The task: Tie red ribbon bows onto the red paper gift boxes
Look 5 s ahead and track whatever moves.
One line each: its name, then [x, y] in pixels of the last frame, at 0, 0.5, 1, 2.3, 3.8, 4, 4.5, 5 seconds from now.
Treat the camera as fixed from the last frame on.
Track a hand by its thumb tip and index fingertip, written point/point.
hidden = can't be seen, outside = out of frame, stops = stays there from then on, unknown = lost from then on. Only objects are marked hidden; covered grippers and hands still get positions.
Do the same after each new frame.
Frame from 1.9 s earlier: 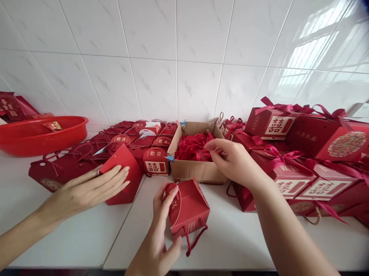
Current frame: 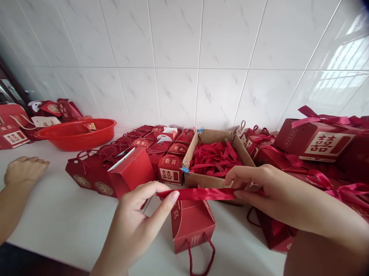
small red gift box with cord handle: [193, 222] [193, 222] [193, 222] [202, 222] [208, 230] [207, 230] stops
red satin ribbon: [205, 194] [204, 211] [235, 207] [221, 200] [223, 208] [222, 208] [224, 211] [223, 202]
left hand: [175, 194]/[174, 198] [196, 207]/[198, 209] [202, 193]/[203, 198] [203, 201]/[207, 196] [208, 206]/[212, 208] [207, 205]/[208, 211] [201, 194]/[204, 199] [197, 220]/[184, 230]
right hand: [235, 190]/[232, 196] [188, 206]/[194, 217] [203, 194]/[215, 204] [225, 197]/[240, 201] [226, 203]/[242, 205] [226, 203]/[241, 207] [215, 196]/[207, 201] [217, 176]/[219, 184]

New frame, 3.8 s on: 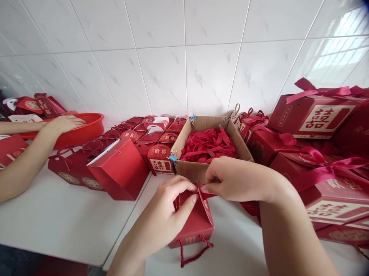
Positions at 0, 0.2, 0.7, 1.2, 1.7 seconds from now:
red satin ribbon: [209, 195] [208, 195] [209, 198] [200, 190] [256, 159]
left hand: [194, 194]/[198, 196] [193, 192]/[195, 198] [184, 183]/[188, 187] [181, 209]/[169, 219] [172, 204]/[163, 209]
right hand: [212, 190]/[227, 190] [212, 189]/[227, 193] [199, 183]/[191, 189] [193, 162]/[197, 170] [316, 88]/[314, 103]

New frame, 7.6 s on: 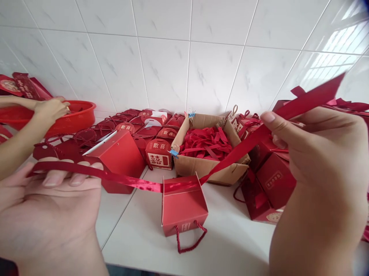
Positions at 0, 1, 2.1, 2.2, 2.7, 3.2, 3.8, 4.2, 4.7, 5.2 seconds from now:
red satin ribbon: [183, 185] [179, 186] [224, 176] [224, 175] [222, 172] [224, 168] [228, 171] [230, 168] [231, 169] [233, 169]
right hand: [258, 115]/[270, 128] [255, 119]/[272, 108] [251, 114]/[259, 100] [250, 113]/[256, 98] [248, 115]/[254, 97] [253, 113]/[261, 92] [263, 114]/[271, 93] [271, 112]/[281, 89] [269, 111]/[277, 90] [273, 111]/[281, 90]

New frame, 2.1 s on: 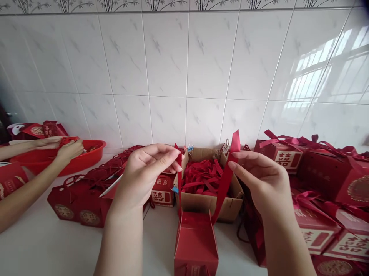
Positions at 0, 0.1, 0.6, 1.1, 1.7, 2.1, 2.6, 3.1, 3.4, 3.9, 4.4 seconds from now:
red satin ribbon: [216, 213] [217, 213] [215, 210] [216, 207] [219, 209] [220, 207] [221, 208] [222, 208] [222, 208] [228, 204] [228, 201]
left hand: [179, 153]/[180, 155] [181, 158]/[182, 154] [175, 149]/[174, 143] [179, 155]/[178, 157] [187, 158]/[187, 147] [186, 155]/[186, 144] [189, 156]/[187, 146] [190, 156]/[189, 149] [191, 157]/[192, 158] [207, 164]/[204, 151] [219, 169]/[208, 151]
right hand: [231, 164]/[234, 156] [231, 164]/[233, 155] [230, 165]/[230, 155] [233, 163]/[234, 153] [239, 164]/[239, 154] [243, 163]/[243, 153] [242, 163]/[241, 153] [244, 164]/[243, 154] [242, 164]/[241, 154] [228, 166]/[232, 157] [221, 172]/[218, 168]

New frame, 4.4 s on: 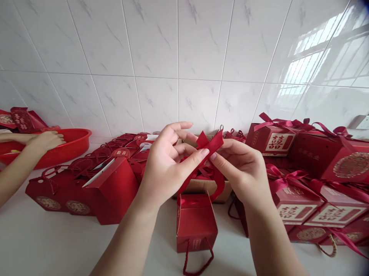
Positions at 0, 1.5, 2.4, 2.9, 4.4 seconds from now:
red satin ribbon: [219, 184] [197, 170] [202, 168] [201, 190] [196, 209]
left hand: [209, 151]/[198, 132] [200, 156]/[182, 175] [182, 181]/[189, 166] [145, 200]/[150, 183] [122, 233]/[126, 221]
right hand: [211, 155]/[208, 150] [210, 165]/[199, 165] [228, 167]/[222, 166] [250, 192]/[240, 190] [284, 240]/[276, 233]

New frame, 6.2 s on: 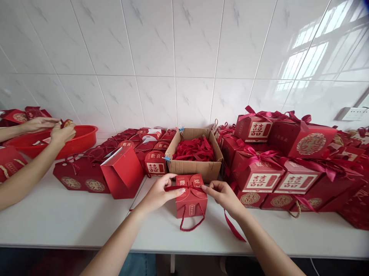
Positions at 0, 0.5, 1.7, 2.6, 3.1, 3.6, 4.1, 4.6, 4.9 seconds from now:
small red gift box with cord handle: [191, 196] [195, 211] [196, 213] [195, 218] [195, 218] [194, 217] [193, 216] [193, 218] [193, 211]
red satin ribbon: [190, 187] [194, 198] [196, 195] [194, 191] [193, 190] [192, 195] [192, 197] [192, 197] [194, 189]
left hand: [184, 189]/[180, 179] [187, 205]/[184, 188] [184, 194]/[177, 199] [200, 172]/[205, 175] [193, 199]/[191, 196] [190, 201]/[186, 203] [184, 198]/[187, 203] [188, 194]/[187, 199] [189, 190]/[184, 185]
right hand: [202, 187]/[214, 195] [212, 190]/[210, 195] [198, 194]/[197, 199] [194, 203]/[195, 213] [194, 195]/[198, 211] [195, 196]/[196, 197] [197, 198]/[192, 201] [195, 197]/[194, 207] [195, 189]/[194, 200]

